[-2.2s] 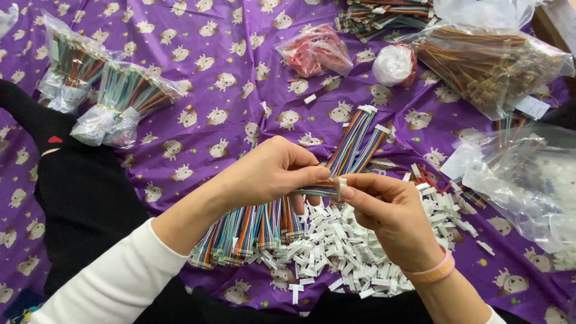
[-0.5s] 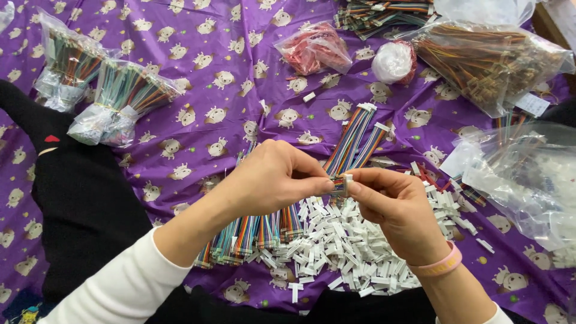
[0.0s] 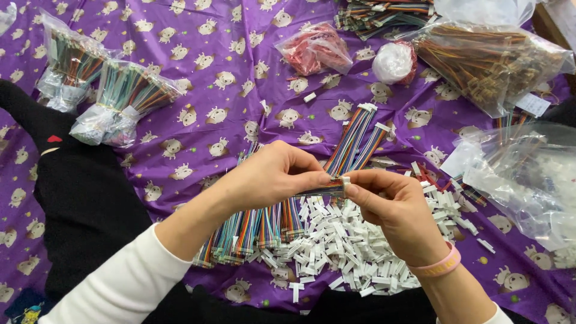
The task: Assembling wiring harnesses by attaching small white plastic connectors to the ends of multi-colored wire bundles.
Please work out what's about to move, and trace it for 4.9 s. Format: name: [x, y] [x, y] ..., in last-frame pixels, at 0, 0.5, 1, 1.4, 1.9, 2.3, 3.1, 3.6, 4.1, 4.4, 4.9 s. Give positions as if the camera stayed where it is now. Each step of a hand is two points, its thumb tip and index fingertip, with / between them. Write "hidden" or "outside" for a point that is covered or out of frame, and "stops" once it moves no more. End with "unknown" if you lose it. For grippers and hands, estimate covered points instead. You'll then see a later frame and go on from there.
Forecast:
multi-colored ribbon wire bundle: [320, 190] [335, 184] [327, 192] [309, 182] [315, 184] [363, 146] [363, 135] stops
multi-colored ribbon wire bundle: hidden hidden hidden hidden hidden hidden [303, 191] [333, 149] [311, 149] [296, 157] [317, 219]
left hand: [331, 180]/[322, 197] [331, 185]/[333, 192] [330, 194]/[320, 214] [321, 187]/[319, 195] [327, 189]/[318, 203] [293, 169]/[292, 167] [309, 212]/[300, 222] [317, 195]/[311, 199] [326, 195]/[335, 190] [294, 117]/[306, 119] [355, 189]/[366, 191]
right hand: [346, 189]/[342, 182] [345, 188]/[342, 183] [334, 199]/[332, 190] [339, 192]/[336, 182] [344, 189]/[339, 179] [426, 135]/[422, 134] [299, 220]/[300, 226] [318, 201]/[318, 206] [321, 204]/[337, 226] [306, 219]/[328, 235] [359, 168]/[347, 171]

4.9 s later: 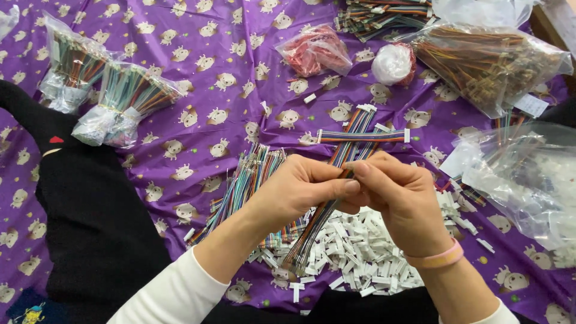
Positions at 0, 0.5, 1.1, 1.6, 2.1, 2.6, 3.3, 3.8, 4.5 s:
multi-colored ribbon wire bundle: [318, 219] [316, 220] [312, 221] [313, 224] [348, 184] [286, 207] [283, 211] [289, 216] [275, 207]
small white plastic connector: hidden hidden hidden hidden hidden [348, 187] [346, 206] [336, 190] [341, 194]
left hand: [355, 188]/[366, 191] [353, 192]/[365, 191] [353, 194]/[364, 195] [358, 197]/[363, 202] [353, 190]/[363, 192] [333, 190]/[336, 193] [329, 206]/[334, 206] [339, 218]/[343, 216] [324, 208]/[325, 212]
right hand: [360, 168]/[347, 171] [356, 173]/[351, 179] [354, 178]/[342, 178] [351, 174]/[341, 177] [359, 163]/[354, 178] [352, 195]/[341, 165] [341, 189]/[332, 188] [339, 191]/[320, 190] [349, 198]/[335, 182]

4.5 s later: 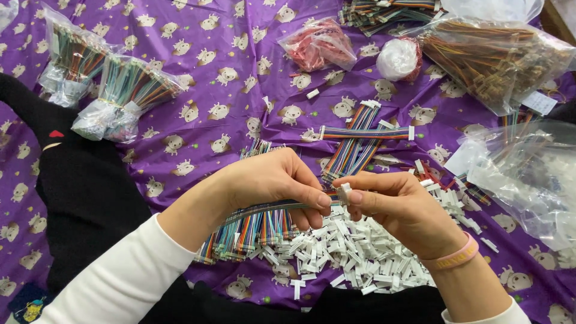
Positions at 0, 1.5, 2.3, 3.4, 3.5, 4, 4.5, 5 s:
multi-colored ribbon wire bundle: [277, 205] [329, 194] [327, 193] [327, 194] [326, 194] [324, 190] [326, 195] [314, 186]
left hand: [327, 207]/[329, 211] [322, 203]/[324, 213] [317, 199]/[322, 213] [320, 203]/[323, 216] [317, 200]/[322, 214] [321, 197]/[327, 218] [323, 200]/[320, 214] [331, 191]/[330, 209]
right hand: [353, 196]/[339, 181] [346, 199]/[338, 186] [341, 197]/[336, 185] [341, 198]/[333, 188] [340, 196]/[333, 185] [336, 193]/[330, 183] [340, 198]/[332, 191] [342, 189]/[335, 178]

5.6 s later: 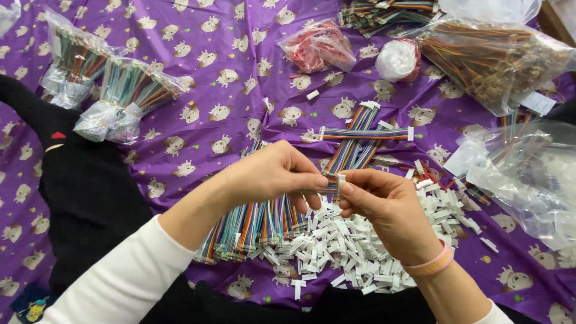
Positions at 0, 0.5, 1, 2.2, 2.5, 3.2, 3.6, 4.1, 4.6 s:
multi-colored ribbon wire bundle: [320, 187] [327, 184] [328, 183] [248, 189] [253, 189] [248, 186] [257, 185] [315, 183] [246, 196]
left hand: [320, 184]/[328, 196] [320, 187]/[326, 197] [321, 187]/[328, 197] [326, 175]/[319, 187] [328, 178]/[324, 188] [325, 183]/[321, 193] [328, 185]/[323, 187] [322, 187]/[322, 195] [326, 179]/[321, 189]

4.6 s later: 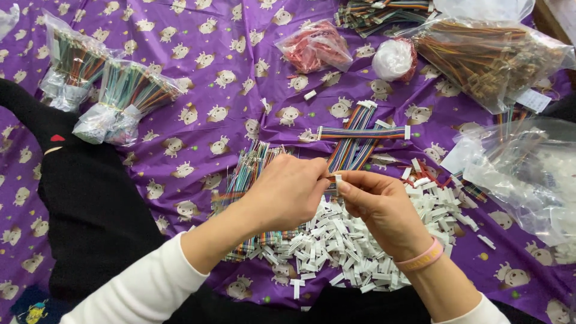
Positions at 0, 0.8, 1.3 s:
multi-colored ribbon wire bundle: [245, 195] [371, 120] [371, 120]
small white plastic connector: [338, 182] [414, 132] [414, 132]
left hand: [324, 178]/[319, 188] [301, 185]/[278, 193] [315, 185]/[306, 197]
right hand: [340, 187]/[335, 176] [393, 146]/[384, 146] [308, 218]/[323, 237]

